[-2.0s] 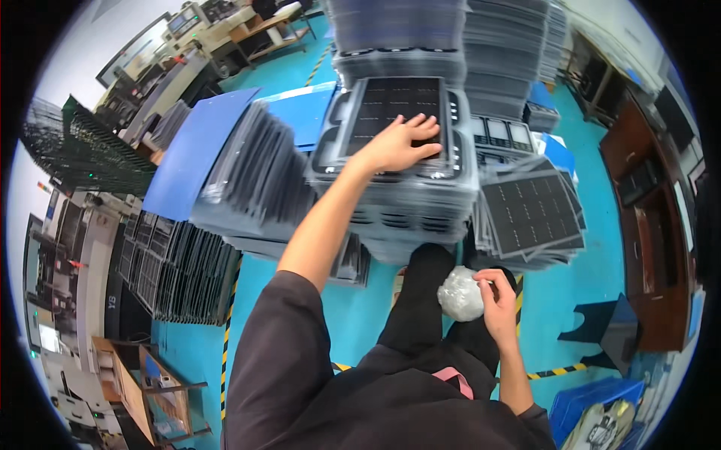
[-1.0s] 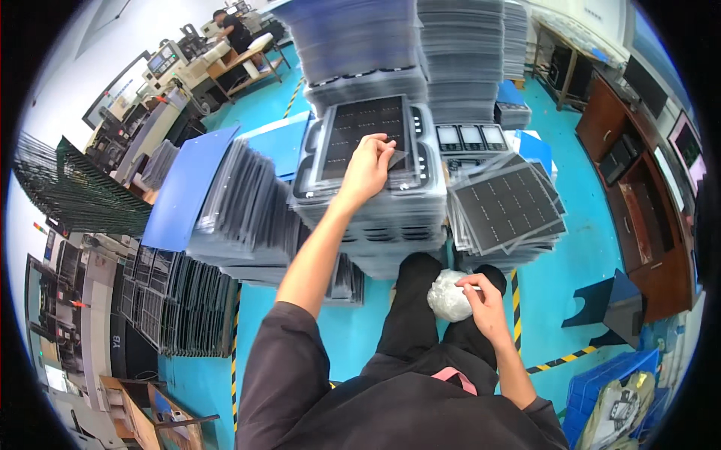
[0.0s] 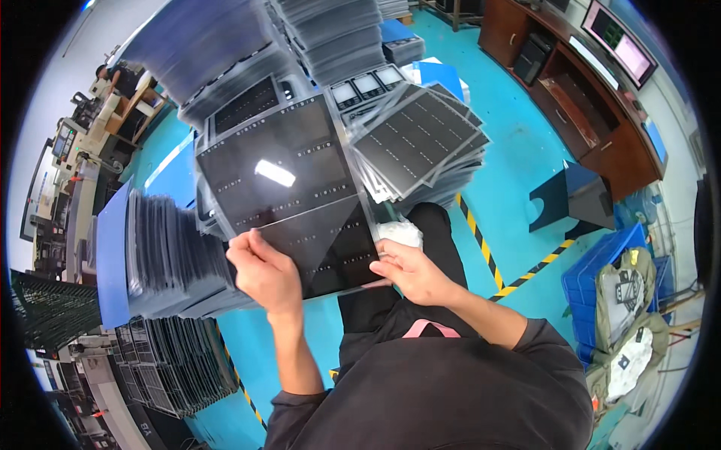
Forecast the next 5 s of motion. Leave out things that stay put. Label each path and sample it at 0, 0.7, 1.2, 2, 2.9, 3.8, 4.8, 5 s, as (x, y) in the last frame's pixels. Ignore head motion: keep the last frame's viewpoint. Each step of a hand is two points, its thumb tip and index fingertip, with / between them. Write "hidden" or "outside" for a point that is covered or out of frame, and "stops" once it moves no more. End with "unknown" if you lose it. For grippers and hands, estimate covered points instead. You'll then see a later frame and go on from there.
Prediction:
black panel sheet with gray border: (293, 202) (433, 131) (414, 141) stops
ball of crumpled plastic film: (399, 238) (399, 238) (399, 238) (393, 248) (395, 244) (404, 250) (396, 256) (389, 246)
clear plastic film: (304, 219) (247, 259) (344, 286) (390, 249) (391, 236) hidden hidden hidden
left hand: (243, 231)/(244, 236) (150, 200)/(148, 197) (330, 243)/(330, 244) (388, 293)/(371, 260) (395, 249)/(391, 231) (388, 230)/(385, 226) (406, 250)/(384, 234) (402, 250)/(388, 229)
right hand: (375, 264)/(376, 263) (453, 181)/(444, 179) (352, 311)/(346, 287) (414, 249)/(411, 241) (402, 232)/(400, 216) (401, 236)/(404, 217) (400, 239)/(398, 229) (402, 236)/(399, 225)

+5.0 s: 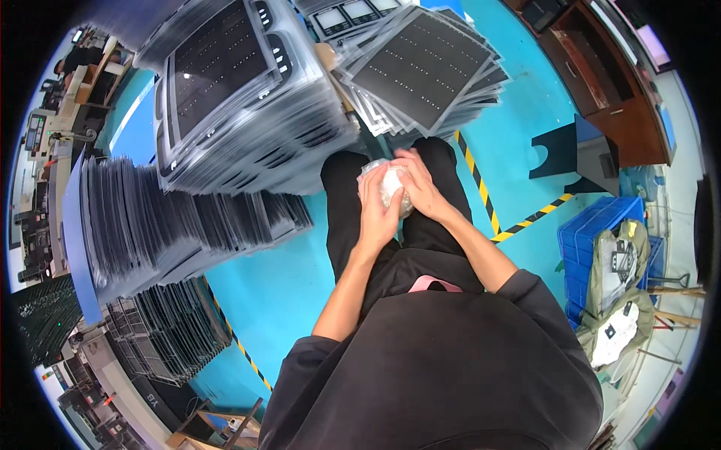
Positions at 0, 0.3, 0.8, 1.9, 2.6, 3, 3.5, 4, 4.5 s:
left hand: (401, 193)/(386, 168) (347, 171)/(347, 152) (266, 68)/(248, 42) (266, 69)/(261, 49) (269, 68)/(264, 49) (281, 64)/(278, 51) (279, 63)/(276, 51) (279, 69)/(275, 70) (252, 70)/(258, 59)
right hand: (401, 175)/(397, 163) (429, 162)/(427, 153) (373, 185)/(382, 187) (349, 184)/(353, 184) (352, 185)/(353, 184) (378, 183)/(376, 186) (382, 178)/(378, 184) (380, 179)/(377, 188) (383, 174)/(380, 182)

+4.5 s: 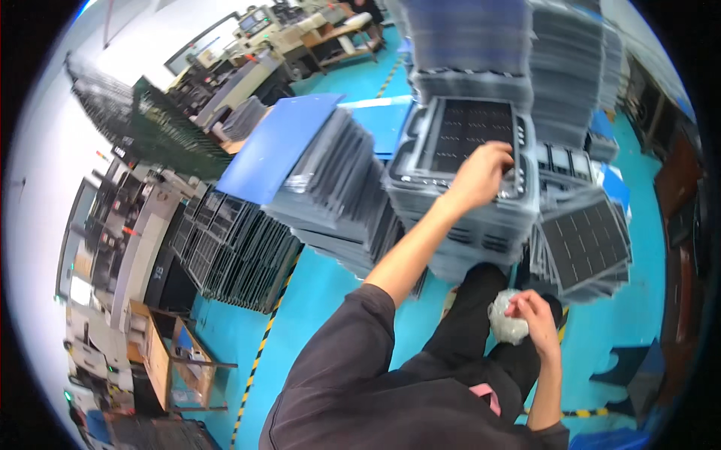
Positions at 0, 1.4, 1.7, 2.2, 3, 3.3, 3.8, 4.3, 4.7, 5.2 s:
black panel sheet with gray border: (473, 135) (492, 164) (490, 296) (588, 234) stops
clear plastic film: hidden (486, 171) (477, 183) (461, 204) (511, 295) (508, 315) (518, 314) hidden hidden hidden
left hand: (502, 169)/(509, 165) (450, 169)/(452, 161) unknown
right hand: (521, 299)/(514, 303) (507, 262)/(510, 255) (509, 367)/(514, 372) (570, 299)/(564, 319) (535, 317)/(535, 306) (520, 335)/(525, 324) (529, 315)/(530, 295) (521, 303)/(530, 287) (532, 300)/(526, 298) (528, 300)/(542, 289)

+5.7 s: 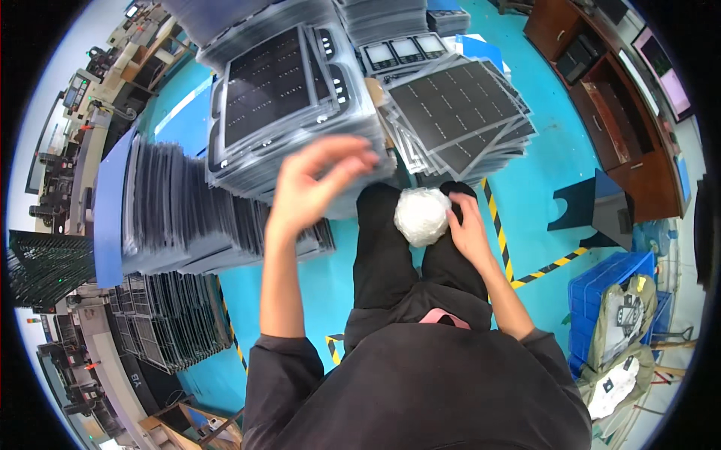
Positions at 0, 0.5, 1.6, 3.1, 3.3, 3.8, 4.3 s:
black panel sheet with gray border: (266, 85) (266, 85) (266, 85) (275, 107) (263, 133) (316, 200) (493, 133)
clear plastic film: hidden hidden hidden (273, 110) (269, 140) (267, 212) (130, 232)
left hand: (360, 163)/(364, 144) (315, 103)/(311, 69) (311, 106)/(304, 99) (322, 125)/(313, 129) (285, 144)/(280, 149) (202, 180)/(194, 178) (45, 265)/(42, 257)
right hand: (449, 211)/(452, 199) (413, 235)/(412, 231) (401, 233)/(397, 231) (362, 148)/(347, 143) (327, 168)/(315, 169) (405, 227)/(407, 230) (488, 207)/(483, 212)

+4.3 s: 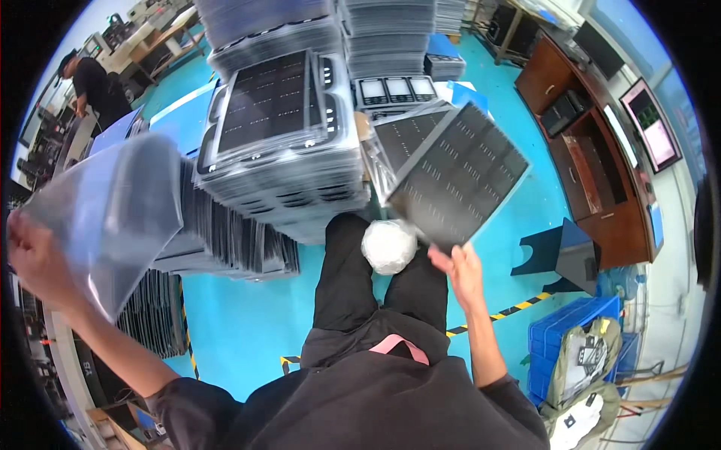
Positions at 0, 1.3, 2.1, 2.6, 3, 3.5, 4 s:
black panel sheet with gray border: (460, 178) (442, 154) stops
clear plastic film: (110, 219) (385, 250) (396, 245) (391, 251) (384, 246) (379, 234) hidden
left hand: (26, 226)/(24, 217) (359, 288)/(357, 287) (392, 231)/(391, 225) (383, 241)/(383, 224) (373, 225)/(362, 223) (386, 250)/(366, 227) (379, 225)/(373, 222)
right hand: (448, 246)/(443, 251) (418, 265)/(422, 265) (435, 222)/(426, 193) (405, 250)/(411, 230) (412, 238)/(409, 228) (394, 245)/(399, 226) (391, 235)/(401, 224)

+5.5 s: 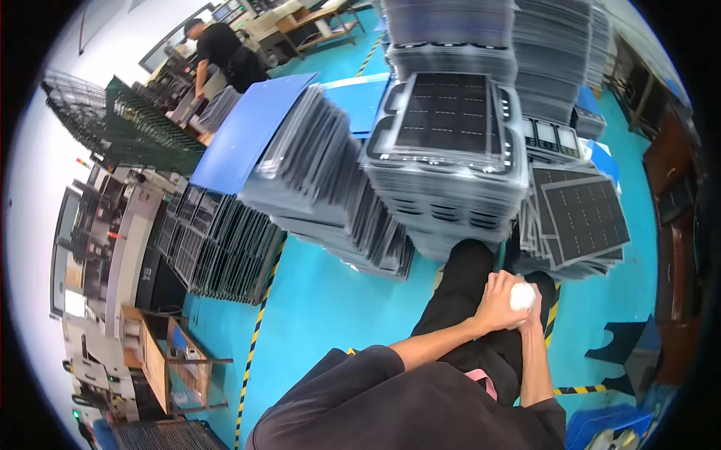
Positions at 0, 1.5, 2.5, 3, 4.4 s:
ball of crumpled plastic film: (520, 298) (500, 299) (508, 291) stops
left hand: (525, 309)/(521, 279) (514, 297)/(507, 288) (482, 135)/(479, 105) (485, 152)/(482, 122) (484, 148)/(481, 125)
right hand: (533, 280)/(517, 280) (522, 294)/(507, 291) (524, 284)/(524, 274) (513, 261)/(508, 252) (509, 256)/(504, 249)

